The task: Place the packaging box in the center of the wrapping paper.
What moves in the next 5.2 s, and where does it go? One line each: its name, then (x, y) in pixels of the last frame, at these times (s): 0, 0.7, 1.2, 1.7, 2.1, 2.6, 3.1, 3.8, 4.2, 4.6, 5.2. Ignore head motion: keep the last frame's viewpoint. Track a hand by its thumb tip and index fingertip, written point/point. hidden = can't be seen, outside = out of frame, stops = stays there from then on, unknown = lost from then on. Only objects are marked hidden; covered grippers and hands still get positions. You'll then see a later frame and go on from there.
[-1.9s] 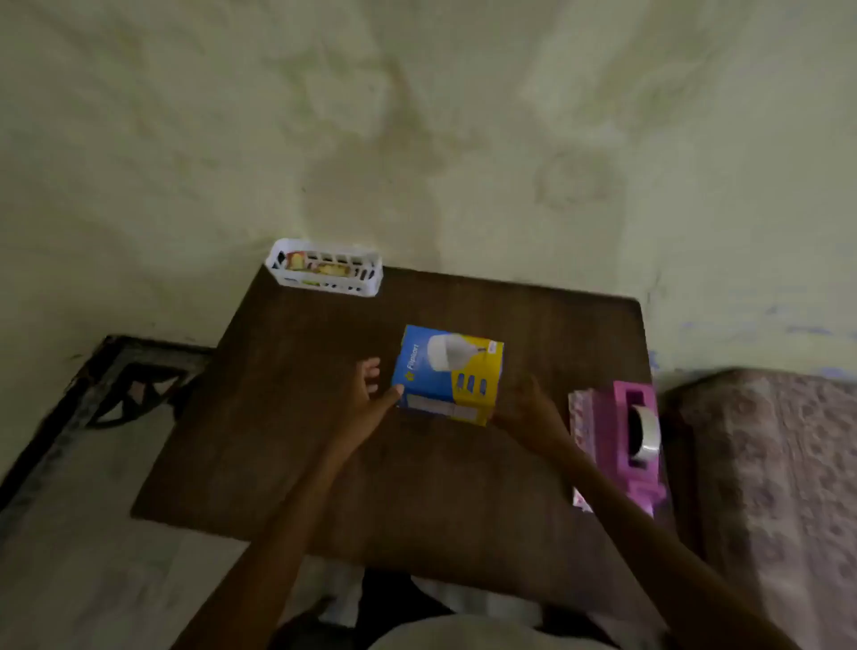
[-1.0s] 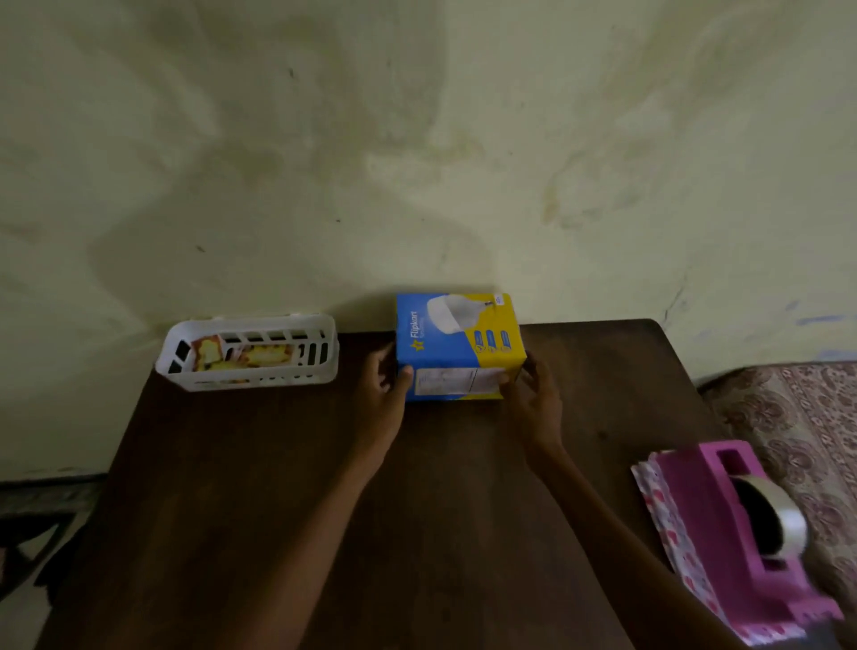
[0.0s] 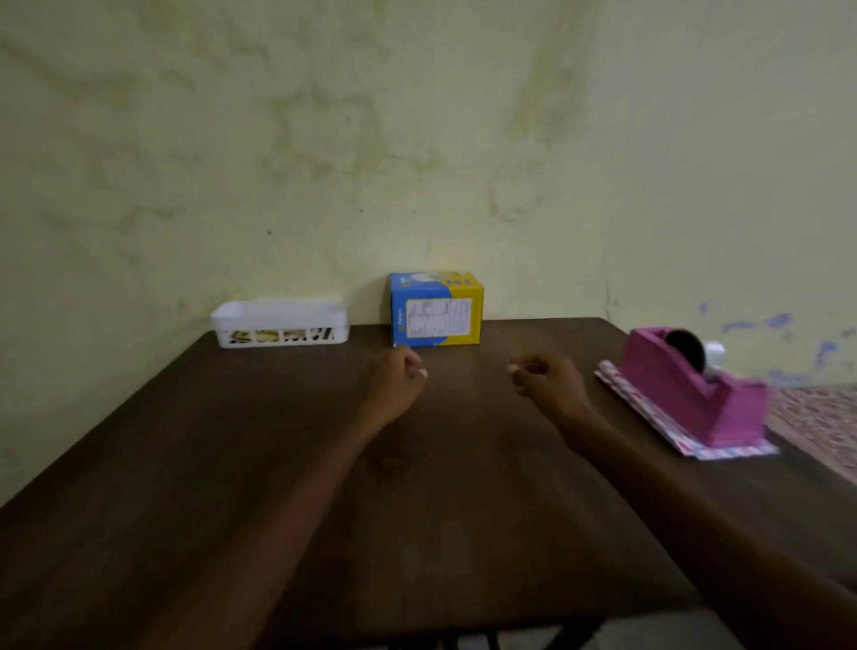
heart-patterned wrapping paper: (663, 423) (663, 423) (661, 422) (600, 406) (601, 413) (521, 416) (478, 378) (478, 370) (475, 386) (475, 383) (471, 404)
pink tape dispenser: (692, 387) (692, 387) (688, 388) (719, 403) (704, 385) (734, 405) stops
left hand: (425, 369)/(420, 360) (642, 440)/(633, 454) (677, 421)/(649, 407) (584, 404)/(571, 397) (585, 421)/(575, 415) (493, 402)/(483, 418) (457, 362)/(454, 371) (450, 348)/(446, 364) (446, 373)/(441, 387) (449, 365)/(445, 378) (485, 343)/(484, 360)
right hand: (509, 370)/(509, 365) (720, 434)/(790, 382) (719, 424)/(765, 387) (749, 453)/(805, 410) (745, 406)/(763, 381) (565, 428)/(574, 404) (511, 366)/(509, 353) (512, 362)/(515, 349) (512, 381)/(517, 364) (513, 384)/(522, 368) (499, 339)/(486, 354)

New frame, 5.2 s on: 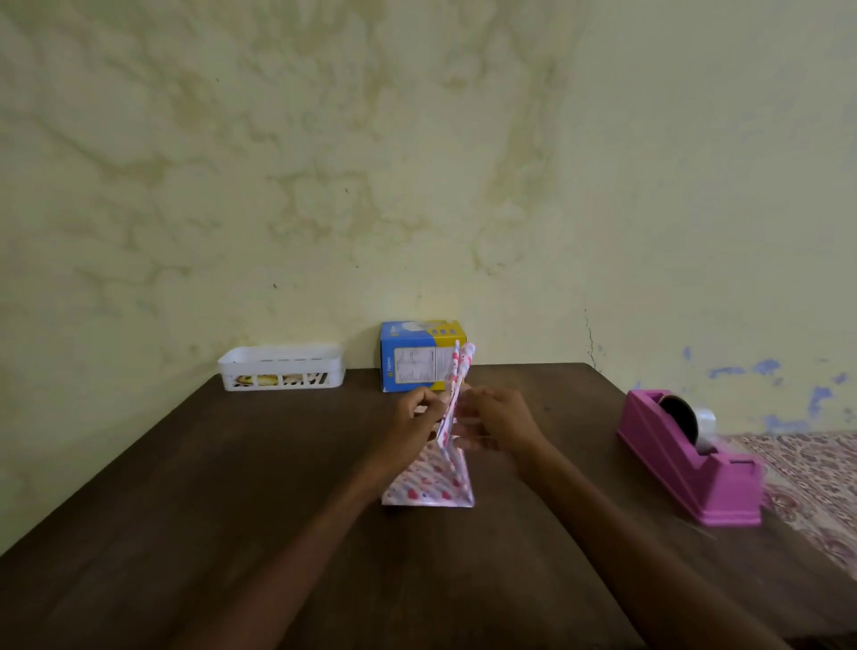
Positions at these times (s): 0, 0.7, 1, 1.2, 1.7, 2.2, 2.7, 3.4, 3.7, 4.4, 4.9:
heart-patterned wrapping paper: (439, 449) (451, 399) (451, 415) (453, 436) (456, 450) (452, 448) (447, 447) (438, 426) (458, 432) (468, 525) (449, 543)
left hand: (448, 394)/(447, 410) (408, 367)/(393, 357) (360, 412)/(306, 368) (366, 436)/(346, 399) (365, 435)/(328, 422) (348, 410)/(332, 401) (340, 416)/(333, 412) (350, 374)/(343, 378) (364, 366)/(356, 368) (396, 508)/(400, 453) (401, 482)/(390, 444)
right hand: (462, 390)/(453, 403) (491, 397)/(488, 401) (527, 430)/(554, 413) (519, 476)/(536, 467) (481, 451)/(482, 441) (460, 462)/(468, 439) (440, 465)/(449, 446) (467, 405)/(504, 326) (471, 382)/(473, 359) (443, 498)/(426, 509) (440, 478)/(448, 446)

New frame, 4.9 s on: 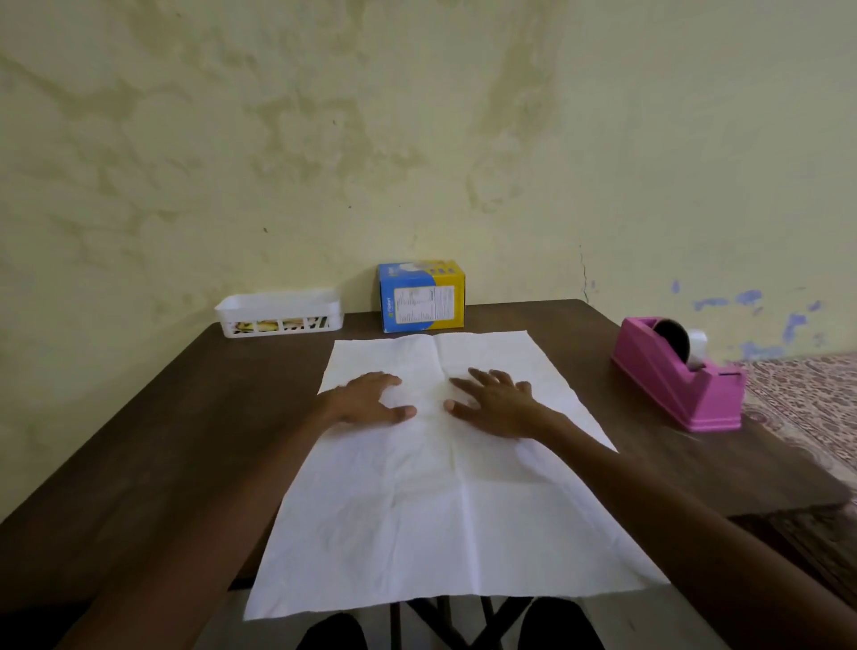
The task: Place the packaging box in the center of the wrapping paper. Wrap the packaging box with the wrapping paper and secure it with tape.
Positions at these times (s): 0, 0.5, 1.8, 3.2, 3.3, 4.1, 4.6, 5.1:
blue and yellow light bulb box: (422, 296) (422, 296) (430, 283) (435, 337) (436, 337) (437, 336) (442, 333) (446, 369)
left hand: (413, 410)/(398, 378) (423, 389)/(406, 365) (407, 287)/(396, 276) (373, 375)/(375, 364) (369, 372)/(367, 360) (390, 295)/(397, 321) (370, 284)/(389, 319) (381, 312)/(383, 331)
right hand: (449, 404)/(454, 377) (450, 390)/(459, 363) (453, 292)/(467, 276) (472, 374)/(494, 340) (471, 375)/(501, 329) (471, 292)/(473, 312) (483, 347)/(495, 291) (461, 352)/(471, 321)

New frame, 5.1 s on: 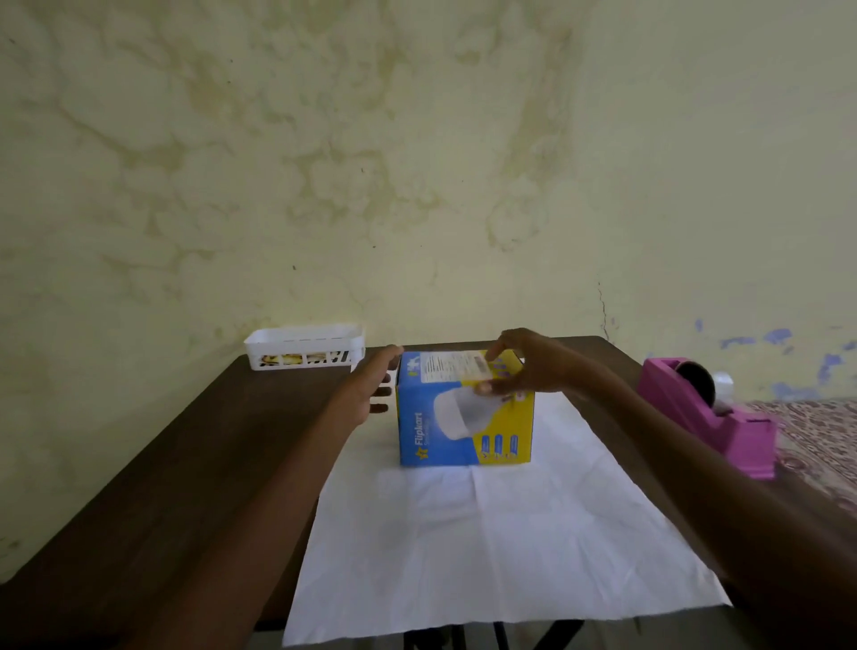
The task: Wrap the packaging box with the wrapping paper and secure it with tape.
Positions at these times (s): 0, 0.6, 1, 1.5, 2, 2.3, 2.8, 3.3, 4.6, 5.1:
heart-patterned wrapping paper: (482, 507) (488, 508) (477, 495) (483, 501) (486, 504) (486, 507) (481, 496) (479, 484) (483, 485) (484, 493)
left hand: (403, 350)/(404, 369) (405, 368)/(398, 357) (407, 336)/(400, 336) (391, 354)/(385, 351) (379, 369)/(384, 363) (407, 353)/(403, 364) (433, 406)/(426, 354) (439, 400)/(438, 347) (444, 402)/(437, 341) (445, 408)/(436, 350)
right hand: (481, 392)/(491, 361) (455, 384)/(450, 358) (455, 384)/(451, 356) (452, 386)/(470, 369) (459, 381)/(454, 346) (459, 380)/(457, 363) (466, 388)/(467, 364) (484, 407)/(466, 347) (491, 414)/(488, 366) (480, 410)/(477, 357)

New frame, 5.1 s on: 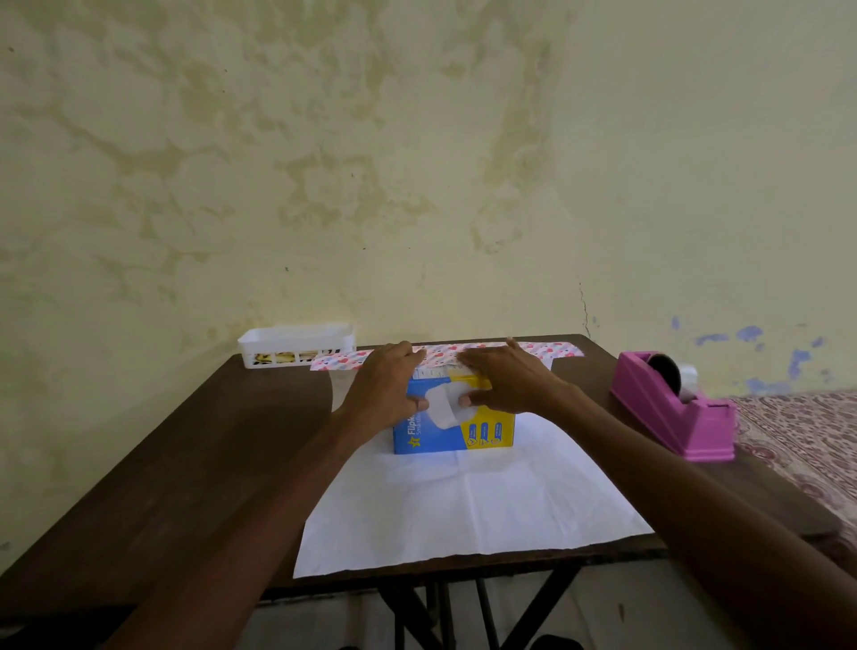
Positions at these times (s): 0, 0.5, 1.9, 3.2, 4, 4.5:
heart-patterned wrapping paper: (466, 474) (465, 474) (460, 466) (454, 456) (454, 455) (452, 448)
left hand: (430, 398)/(422, 344) (435, 396)/(424, 350) (428, 386)/(431, 354) (425, 378)/(424, 361) (426, 375)/(417, 370) (420, 372)/(419, 359)
right hand: (463, 398)/(461, 350) (467, 397)/(463, 362) (461, 387)/(462, 355) (479, 384)/(471, 374) (477, 376)/(468, 363) (482, 370)/(470, 360)

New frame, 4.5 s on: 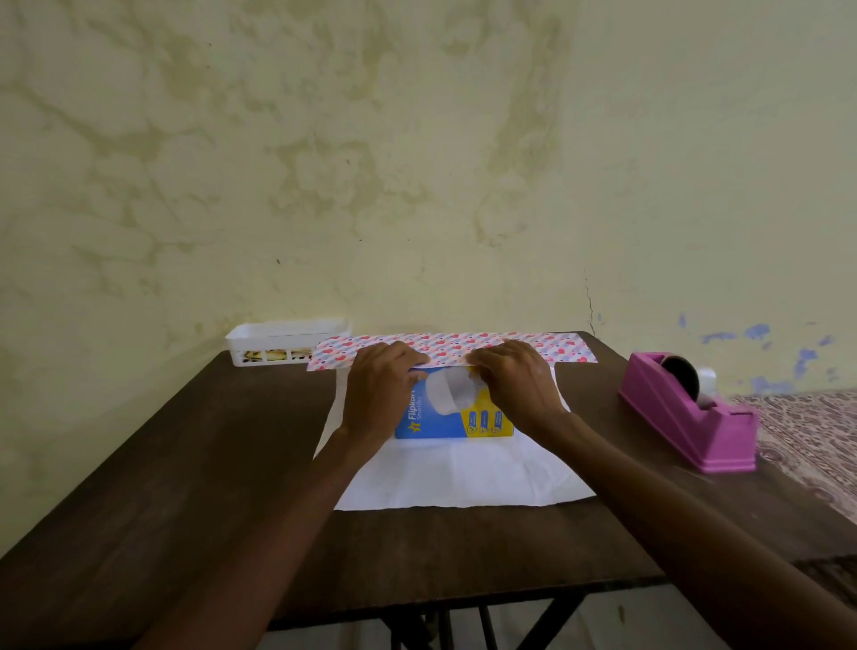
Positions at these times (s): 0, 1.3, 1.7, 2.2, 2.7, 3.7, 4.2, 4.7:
blue and yellow light bulb box: (453, 398) (455, 387) (452, 388) (451, 388) (454, 388) (458, 388) (462, 387) (471, 387)
heart-patterned wrapping paper: (455, 457) (453, 445) (451, 444) (448, 443) (451, 443) (454, 442) (459, 441) (464, 440)
left hand: (420, 375)/(420, 361) (423, 418)/(403, 350) (419, 418)/(398, 350) (420, 418)/(398, 355) (421, 379)/(415, 347) (436, 383)/(441, 354) (437, 395)/(444, 356) (442, 391)/(445, 359)
right hand: (487, 373)/(474, 362) (490, 385)/(471, 348) (489, 403)/(468, 349) (493, 409)/(472, 355) (492, 377)/(476, 365) (492, 379)/(475, 356) (487, 380)/(478, 359) (525, 375)/(527, 355)

